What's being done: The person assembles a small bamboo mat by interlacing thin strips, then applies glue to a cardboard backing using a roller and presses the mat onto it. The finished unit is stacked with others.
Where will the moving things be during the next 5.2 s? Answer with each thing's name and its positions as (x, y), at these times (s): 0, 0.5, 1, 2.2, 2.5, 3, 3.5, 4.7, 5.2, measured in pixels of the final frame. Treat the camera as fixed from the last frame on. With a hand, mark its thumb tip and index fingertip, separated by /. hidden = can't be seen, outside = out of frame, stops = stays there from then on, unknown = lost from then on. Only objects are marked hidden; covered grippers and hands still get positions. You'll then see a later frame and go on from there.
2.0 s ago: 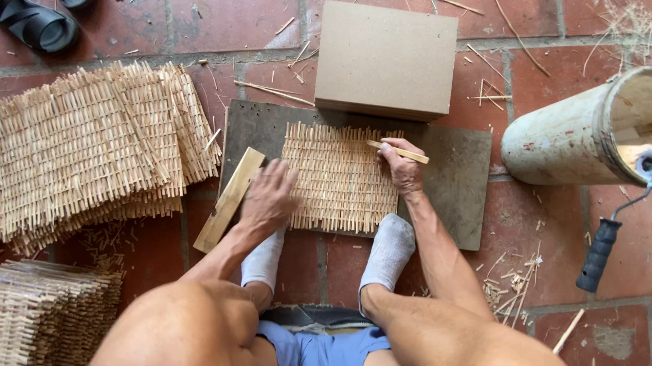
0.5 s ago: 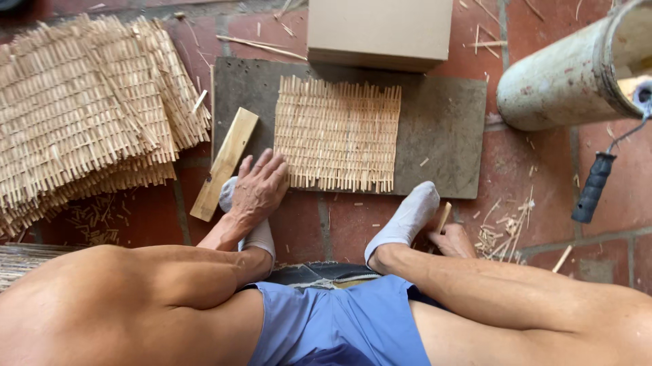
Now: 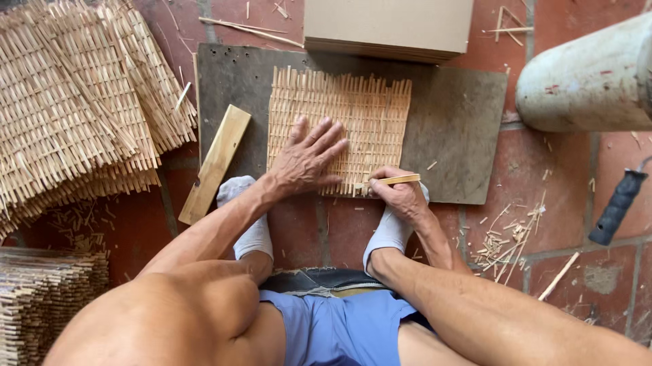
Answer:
small knife with a flat bamboo handle: (393, 181) (391, 189) (386, 191) (459, 214) stops
glue roller with a black handle: (632, 181) (632, 181) (632, 181) (632, 181) outside outside outside outside outside
left hand: (341, 184)/(346, 138) (347, 147)/(345, 136) (371, 142)/(371, 105) (287, 196)/(278, 166) (276, 189)/(266, 163) (325, 144)/(320, 98) outside unknown
right hand: (372, 182)/(369, 182) (374, 190)/(368, 192) (371, 192)/(365, 194) (587, 233)/(603, 241) (581, 184)/(622, 188) outside outside outside outside

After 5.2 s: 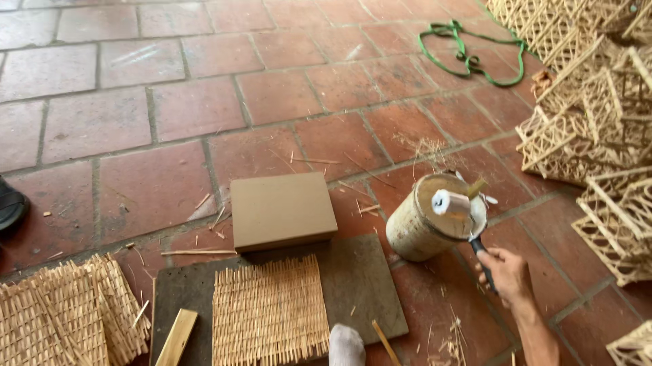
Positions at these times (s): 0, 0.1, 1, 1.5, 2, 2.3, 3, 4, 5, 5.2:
glue roller with a black handle: (472, 232) (466, 234) (476, 221) (375, 187) (330, 197) (334, 197) (321, 190) (285, 184) (284, 188) (349, 189)
right hand: (482, 254)/(481, 254) (486, 253)/(478, 258) (479, 255)/(486, 246) (393, 219)/(394, 208) (359, 204)/(358, 198) (361, 199)/(359, 192) (343, 199)/(349, 197) (308, 187)/(312, 181) (303, 190)/(313, 182) (368, 191)/(376, 182)

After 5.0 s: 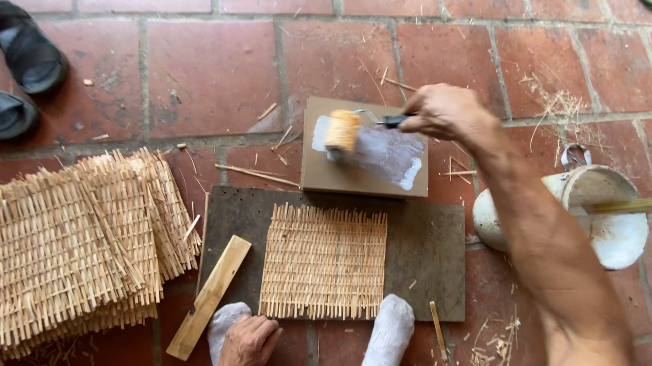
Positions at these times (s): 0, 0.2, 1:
glue roller with a black handle: (371, 121) (454, 144) (465, 171)
right hand: (398, 132)/(409, 122) (482, 157)/(493, 144) (496, 183)/(505, 173)

